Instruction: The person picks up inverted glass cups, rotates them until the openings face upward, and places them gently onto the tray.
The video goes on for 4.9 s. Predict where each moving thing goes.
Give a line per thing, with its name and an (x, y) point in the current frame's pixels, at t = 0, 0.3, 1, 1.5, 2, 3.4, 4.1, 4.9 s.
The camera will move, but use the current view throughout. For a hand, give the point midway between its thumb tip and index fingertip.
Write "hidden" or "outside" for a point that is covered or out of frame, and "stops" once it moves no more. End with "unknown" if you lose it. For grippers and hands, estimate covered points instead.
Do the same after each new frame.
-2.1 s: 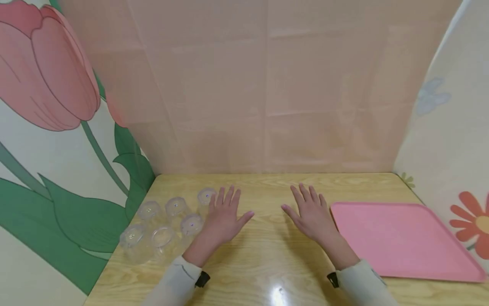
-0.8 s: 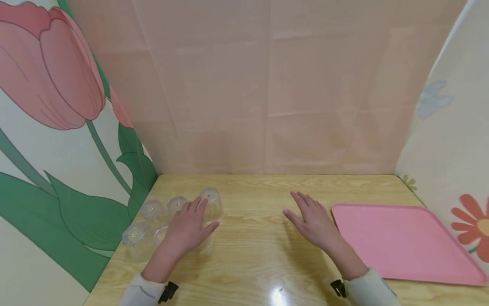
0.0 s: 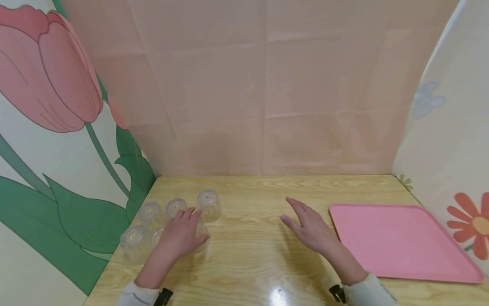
clear glass cup: (199, 233) (199, 233) (198, 235) (200, 233) (207, 221) (229, 217) (233, 216) (235, 218)
left hand: (214, 223) (212, 225) (212, 226) (213, 222) (217, 217) (234, 209) (236, 208) (238, 209)
right hand: (293, 207) (290, 209) (281, 212) (277, 213) (275, 210) (261, 205) (258, 202) (257, 201)

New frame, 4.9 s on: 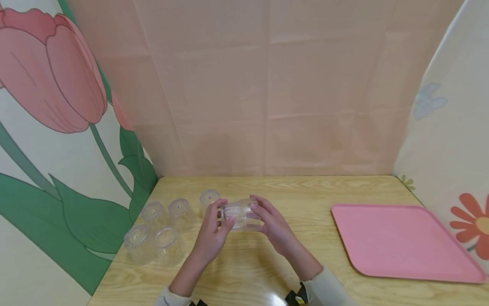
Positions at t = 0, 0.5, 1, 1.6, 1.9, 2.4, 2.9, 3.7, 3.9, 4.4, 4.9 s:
clear glass cup: (241, 215) (244, 215) (251, 214) (261, 213) (268, 212) (281, 212) (293, 211) (312, 211) (315, 210) (323, 209) (335, 210)
left hand: (241, 208) (243, 208) (244, 206) (239, 202) (238, 200) (236, 199) (235, 199) (233, 195) (232, 194) (229, 194) (228, 195)
right hand: (259, 201) (262, 201) (269, 200) (279, 197) (286, 197) (300, 197) (311, 196) (330, 195) (333, 195) (338, 193) (348, 195)

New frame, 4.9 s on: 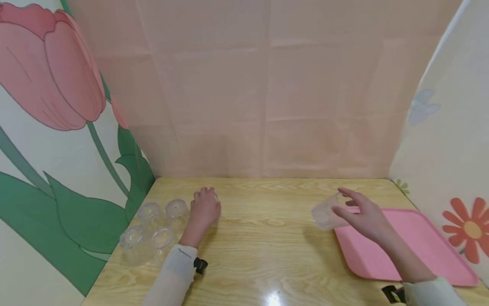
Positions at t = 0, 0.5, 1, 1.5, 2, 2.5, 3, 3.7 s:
clear glass cup: (332, 212) (342, 213) (357, 212) (370, 212) (380, 213) (389, 214) (398, 215) (406, 216)
right hand: (344, 197) (353, 199) (365, 197) (378, 198) (390, 197) (400, 198) (408, 199) (420, 201)

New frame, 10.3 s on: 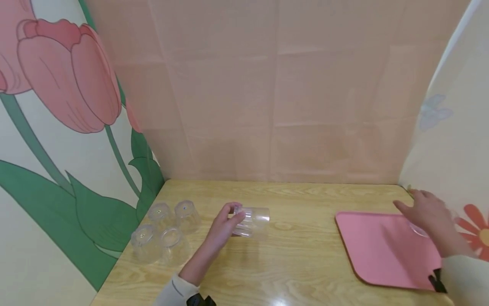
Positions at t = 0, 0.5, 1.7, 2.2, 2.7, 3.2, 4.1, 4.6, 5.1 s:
clear glass cup: (251, 222) (258, 224) (276, 226) (283, 226) (287, 227) (290, 227) (293, 227) stops
left hand: (253, 209) (260, 212) (276, 212) (283, 212) (287, 213) (289, 213) (291, 215) stops
right hand: (412, 196) (392, 195) (364, 198) (359, 200) (354, 202) (343, 206) (322, 213) (318, 214) (315, 214)

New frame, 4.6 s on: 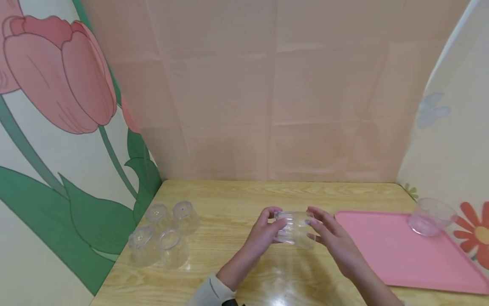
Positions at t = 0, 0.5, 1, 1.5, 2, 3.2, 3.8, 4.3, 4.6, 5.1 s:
clear glass cup: (294, 229) (296, 227) (297, 228) (304, 227) (314, 225) (338, 221) (350, 217) (364, 215) (371, 214) (378, 214)
left hand: (294, 216) (294, 215) (295, 215) (290, 212) (280, 214) (250, 216) (231, 218) (216, 222) (210, 224) (204, 228)
right hand: (319, 215) (316, 214) (315, 214) (323, 214) (334, 211) (357, 207) (368, 204) (378, 203) (382, 202) (386, 200)

